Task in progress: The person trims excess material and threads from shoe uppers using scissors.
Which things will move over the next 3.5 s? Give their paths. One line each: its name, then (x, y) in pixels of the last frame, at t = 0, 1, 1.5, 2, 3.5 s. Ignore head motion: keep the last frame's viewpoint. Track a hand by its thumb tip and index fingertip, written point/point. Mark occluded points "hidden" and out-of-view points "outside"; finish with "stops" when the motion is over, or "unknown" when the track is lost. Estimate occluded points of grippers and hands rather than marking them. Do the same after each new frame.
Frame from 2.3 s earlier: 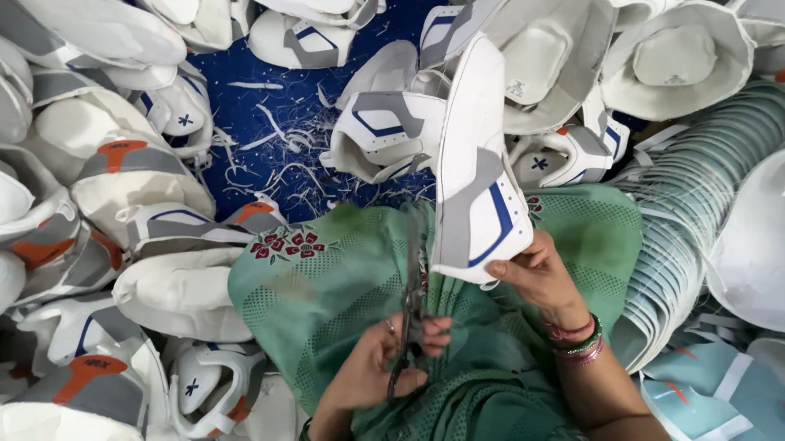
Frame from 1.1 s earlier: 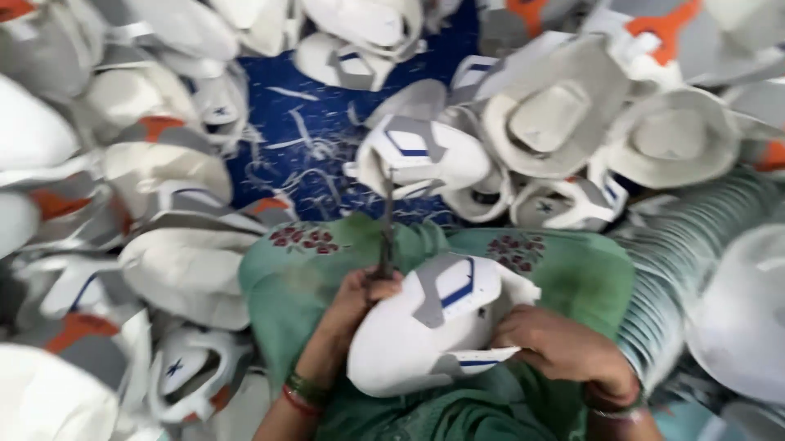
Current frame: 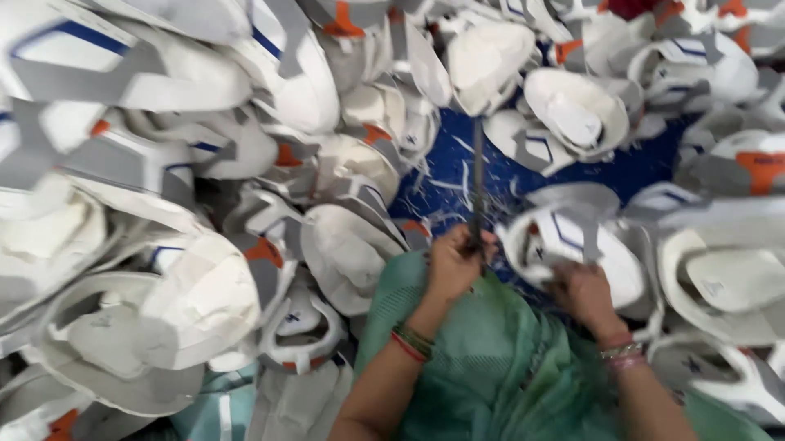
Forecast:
metal scissors: (477, 202) (650, 354) (555, 236) (512, 186) (482, 290)
white shoe upper with blue stripes and orange heel: (116, 59) (116, 59) (116, 59) (478, 160) (550, 333)
white shoe upper with blue stripes and orange heel: (573, 251) outside outside outside outside
left hand: (472, 236)/(471, 238) (617, 391)/(631, 384) (571, 249)/(556, 231) (485, 201)/(486, 186) (499, 297)/(518, 295)
right hand: (554, 279)/(559, 268) outside outside outside (638, 384)/(621, 368)

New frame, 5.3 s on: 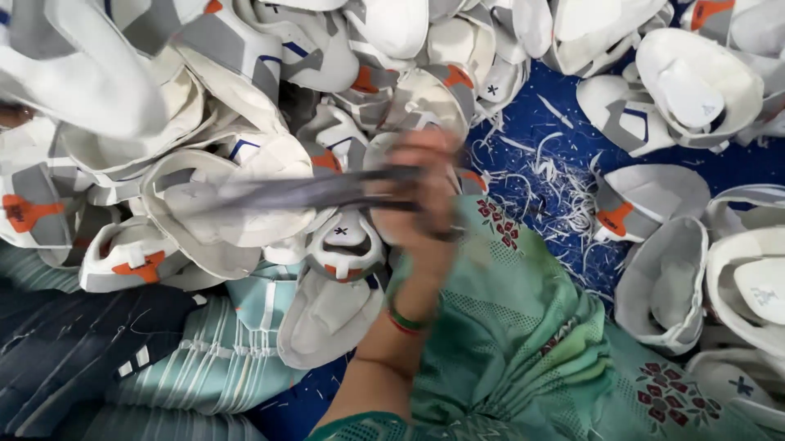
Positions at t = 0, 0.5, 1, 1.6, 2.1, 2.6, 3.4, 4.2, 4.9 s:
metal scissors: (337, 191) (657, 294) (635, 340) (638, 352) outside (644, 425) (635, 410) (655, 418) (684, 363)
left hand: (409, 183)/(417, 165) (605, 322)/(620, 282) (598, 300)/(637, 297) (600, 313)/(629, 312) (571, 438)/(586, 437) (597, 387)/(615, 381) (584, 384)/(606, 373) (598, 383)/(617, 375) (690, 439)/(696, 382)

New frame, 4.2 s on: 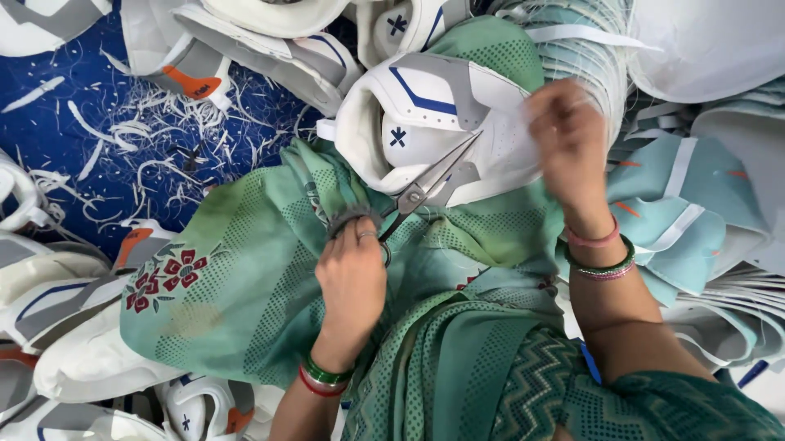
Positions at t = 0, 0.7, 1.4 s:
metal scissors: (411, 198) (336, 200) (377, 113)
white shoe upper with blue stripes and orange heel: (435, 129) (496, 111) (492, 93)
left hand: (369, 243)/(365, 221) (410, 224)/(358, 194) (404, 164)/(385, 142)
right hand: (542, 113)/(551, 102) (508, 164)/(501, 123) (457, 143)/(450, 117)

